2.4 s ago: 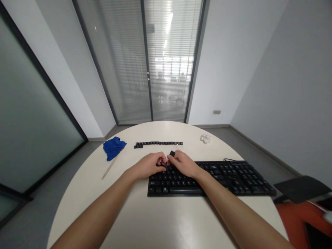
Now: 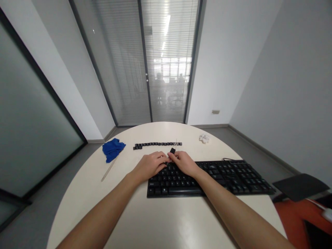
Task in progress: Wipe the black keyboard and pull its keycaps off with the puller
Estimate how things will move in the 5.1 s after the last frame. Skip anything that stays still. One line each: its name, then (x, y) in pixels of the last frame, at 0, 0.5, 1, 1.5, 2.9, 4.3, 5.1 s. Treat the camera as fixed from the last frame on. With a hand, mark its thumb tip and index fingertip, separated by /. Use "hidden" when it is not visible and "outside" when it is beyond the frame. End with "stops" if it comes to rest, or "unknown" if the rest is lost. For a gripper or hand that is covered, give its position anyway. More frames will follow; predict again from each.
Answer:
black keycap: (166, 164) (147, 142) (144, 147) stops
left hand: (166, 164)/(169, 162) (148, 144)/(149, 141) (144, 148)/(146, 146) (143, 148)/(145, 146) (163, 164)/(166, 164) (163, 164)/(166, 165) (172, 171)/(171, 168)

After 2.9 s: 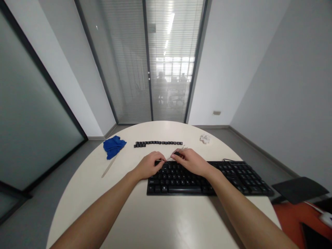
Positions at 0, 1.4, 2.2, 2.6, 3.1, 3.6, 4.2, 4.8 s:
black keycap: hidden hidden hidden hidden hidden (170, 165) (166, 154) (149, 142)
left hand: (163, 162)/(166, 163) (164, 162)/(166, 164) (172, 170)/(171, 166) (170, 170)/(171, 165) (169, 169)/(171, 166) (169, 168)/(171, 167) (165, 155)/(167, 154) (150, 144)/(151, 143)

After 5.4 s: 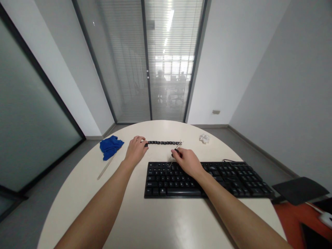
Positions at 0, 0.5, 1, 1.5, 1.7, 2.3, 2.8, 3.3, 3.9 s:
left hand: (147, 147)/(148, 144) (147, 146)/(148, 145) (148, 146)/(149, 143) (168, 161)/(169, 159) (168, 171)/(170, 166) (172, 170)/(172, 167) (173, 171)/(171, 166) (174, 170)/(174, 167) (174, 168)/(172, 169)
right hand: (172, 151)/(175, 159) (172, 151)/(176, 159) (173, 150)/(177, 159) (172, 157)/(177, 162) (171, 160)/(176, 164) (174, 155)/(180, 163) (174, 155)/(178, 164) stops

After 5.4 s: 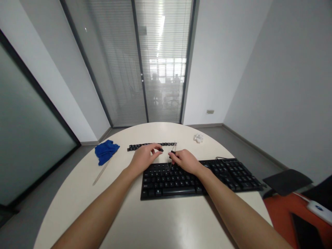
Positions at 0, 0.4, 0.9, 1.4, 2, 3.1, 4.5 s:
black keycap: (161, 150) (146, 140) (145, 147) stops
left hand: (161, 152)/(161, 149) (146, 141)/(147, 140) (146, 149)/(148, 148) (145, 148)/(147, 148) (145, 148)/(147, 146) (168, 171)/(172, 168) (173, 170)/(174, 168)
right hand: (169, 154)/(174, 164) (169, 153)/(174, 165) (169, 154)/(174, 165) (169, 154)/(174, 165) (171, 151)/(174, 161) (169, 162)/(181, 165) (172, 157)/(178, 164)

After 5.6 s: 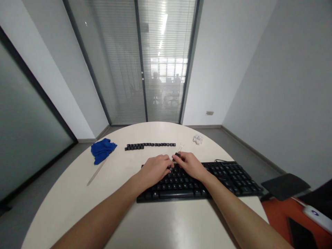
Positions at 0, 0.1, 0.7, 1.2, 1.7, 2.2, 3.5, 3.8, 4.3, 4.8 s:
black keycap: (170, 167) (170, 167) (169, 158) (148, 144) (146, 147) stops
left hand: (170, 171)/(172, 169) (170, 170)/(172, 168) (167, 160)/(170, 157) (148, 146)/(150, 145) (146, 149)/(148, 147) (146, 148)/(148, 147) (173, 173)/(175, 167) (174, 172)/(175, 168) (176, 172)/(176, 169) (176, 171)/(175, 171)

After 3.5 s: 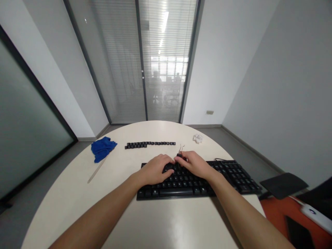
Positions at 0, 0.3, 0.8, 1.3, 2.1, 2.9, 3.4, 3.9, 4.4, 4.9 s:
black binder clip keycap puller: (179, 156) (182, 153) (180, 154) (179, 153) (181, 152) (181, 152) (181, 152) (181, 153) (184, 151) (186, 151)
black keycap: hidden hidden hidden hidden (177, 166) (160, 141) (151, 145) stops
left hand: (173, 171)/(175, 165) (174, 171)/(175, 167) (176, 171)/(176, 167) (176, 170)/(175, 169) (174, 169)/(176, 166) (161, 144)/(162, 141) (151, 147)/(152, 145) stops
right hand: (175, 158)/(180, 165) (177, 155)/(181, 164) (176, 156)/(182, 164) (174, 156)/(182, 164) (176, 153)/(179, 161) (176, 153)/(180, 161) (176, 153)/(181, 162) (176, 153)/(181, 162) (179, 151)/(182, 159) (181, 152)/(184, 159)

